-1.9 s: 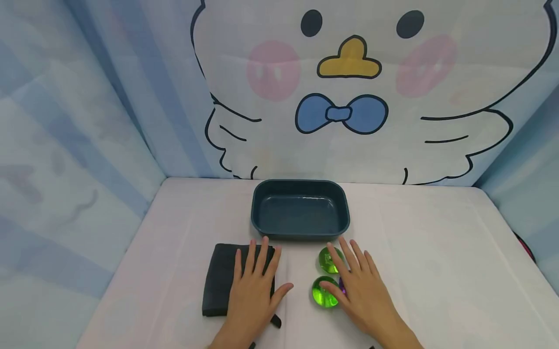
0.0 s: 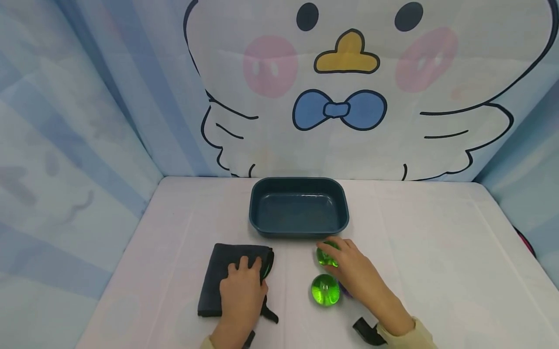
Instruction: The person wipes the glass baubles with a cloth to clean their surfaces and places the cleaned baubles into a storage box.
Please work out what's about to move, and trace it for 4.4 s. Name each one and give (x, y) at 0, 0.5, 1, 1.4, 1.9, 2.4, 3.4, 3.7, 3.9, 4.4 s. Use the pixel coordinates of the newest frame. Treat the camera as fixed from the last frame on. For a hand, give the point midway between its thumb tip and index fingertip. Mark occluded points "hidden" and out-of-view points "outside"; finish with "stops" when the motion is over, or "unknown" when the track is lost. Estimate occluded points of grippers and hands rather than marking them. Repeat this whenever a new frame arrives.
dark grey and green cloth: (234, 280) (232, 280) (234, 279) (236, 276) (243, 273) (254, 270) (266, 269) (268, 268) (272, 269) (284, 273)
green glass bauble: (329, 255) (330, 255) (330, 255) (328, 254) (324, 253) (316, 254) (296, 258) stops
left hand: (265, 271) (262, 270) (257, 264) (254, 263) (250, 260) (257, 256) (269, 249) (270, 249) (274, 250) (276, 258)
right hand: (323, 257) (323, 257) (325, 257) (323, 257) (321, 255) (314, 257) (297, 261) stops

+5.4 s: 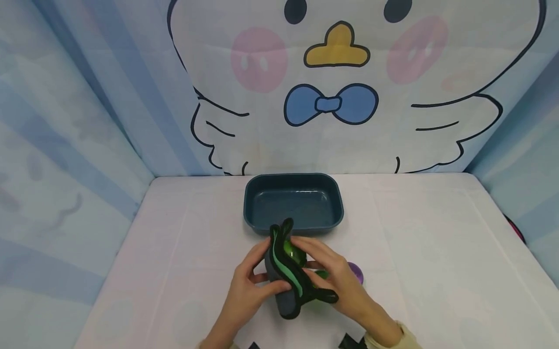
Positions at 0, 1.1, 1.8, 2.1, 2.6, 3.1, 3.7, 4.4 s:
right hand: (297, 253) (294, 254) (301, 262) (305, 259) (304, 263) (307, 252) (305, 247) (305, 254)

